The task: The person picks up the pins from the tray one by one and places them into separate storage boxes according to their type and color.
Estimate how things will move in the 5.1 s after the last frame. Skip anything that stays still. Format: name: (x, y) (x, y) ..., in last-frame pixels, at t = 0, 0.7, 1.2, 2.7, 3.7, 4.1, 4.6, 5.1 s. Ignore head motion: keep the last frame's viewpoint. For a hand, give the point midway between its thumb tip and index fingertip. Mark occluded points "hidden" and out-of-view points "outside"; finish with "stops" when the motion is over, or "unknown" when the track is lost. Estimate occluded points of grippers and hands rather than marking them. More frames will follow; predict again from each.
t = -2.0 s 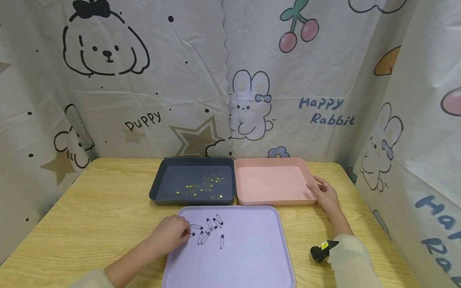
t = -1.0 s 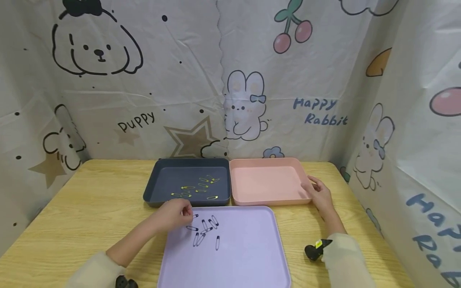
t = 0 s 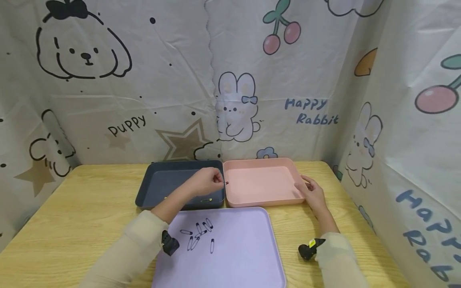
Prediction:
black safety pin: (225, 183) (239, 170) (243, 169) (241, 171) (243, 183) stops
left hand: (221, 183) (236, 171) (239, 171) (237, 174) (236, 174) (232, 180) (221, 191) (208, 207)

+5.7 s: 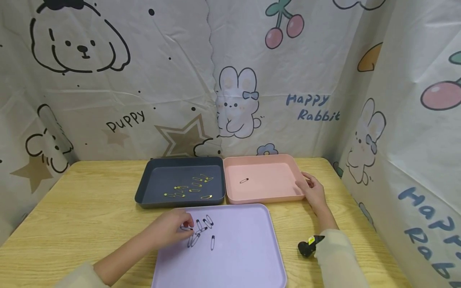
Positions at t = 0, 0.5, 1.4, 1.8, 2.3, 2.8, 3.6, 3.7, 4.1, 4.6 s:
black safety pin: (190, 241) (190, 238) (194, 238) (195, 238) (197, 229) (201, 215) (209, 201) (210, 200) (216, 195) (226, 185)
left hand: (193, 228) (189, 236) (188, 237) (187, 237) (190, 227) (195, 215) (203, 202) (204, 201) (210, 196) (220, 187)

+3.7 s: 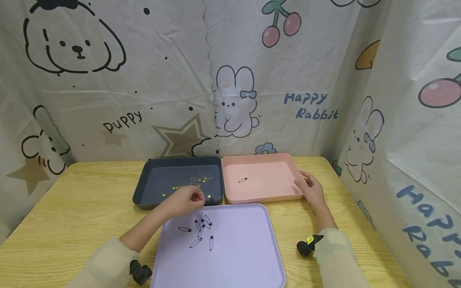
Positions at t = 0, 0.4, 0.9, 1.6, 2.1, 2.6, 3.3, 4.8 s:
black safety pin: (208, 200) (214, 195) (224, 185) (239, 176) (245, 171) (251, 172) (253, 178) (253, 181)
left hand: (202, 201) (208, 196) (218, 187) (232, 178) (238, 174) (244, 175) (247, 180) (247, 181)

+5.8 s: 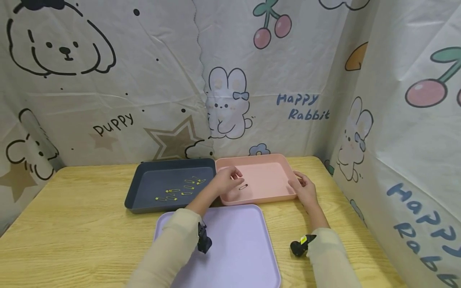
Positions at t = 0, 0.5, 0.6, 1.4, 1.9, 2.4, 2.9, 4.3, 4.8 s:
left hand: (242, 178) (238, 179) (237, 180) (226, 193) (216, 205) (203, 216) (189, 233) (188, 244) (185, 244)

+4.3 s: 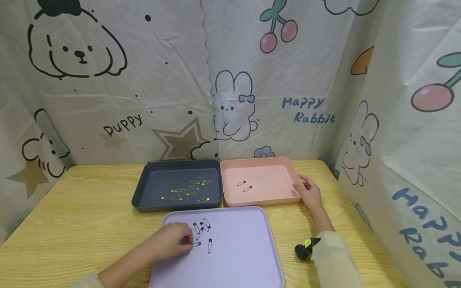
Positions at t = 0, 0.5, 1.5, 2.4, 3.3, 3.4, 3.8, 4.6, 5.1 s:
black safety pin: (196, 245) (196, 248) (201, 216) (210, 203) (224, 192) (225, 191) (228, 182) (233, 170) (234, 167)
left hand: (192, 243) (190, 243) (196, 215) (204, 203) (218, 193) (219, 191) (222, 183) (227, 172) (230, 170)

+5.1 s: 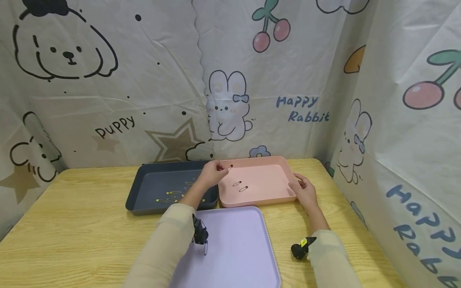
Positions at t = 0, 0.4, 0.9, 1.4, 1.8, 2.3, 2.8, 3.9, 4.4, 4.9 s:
black safety pin: (229, 167) (232, 167) (233, 169) (233, 169) (237, 182) stops
left hand: (225, 170) (227, 171) (228, 172) (227, 173) (228, 172) (229, 168) (226, 171) (199, 199) (184, 218) (178, 229)

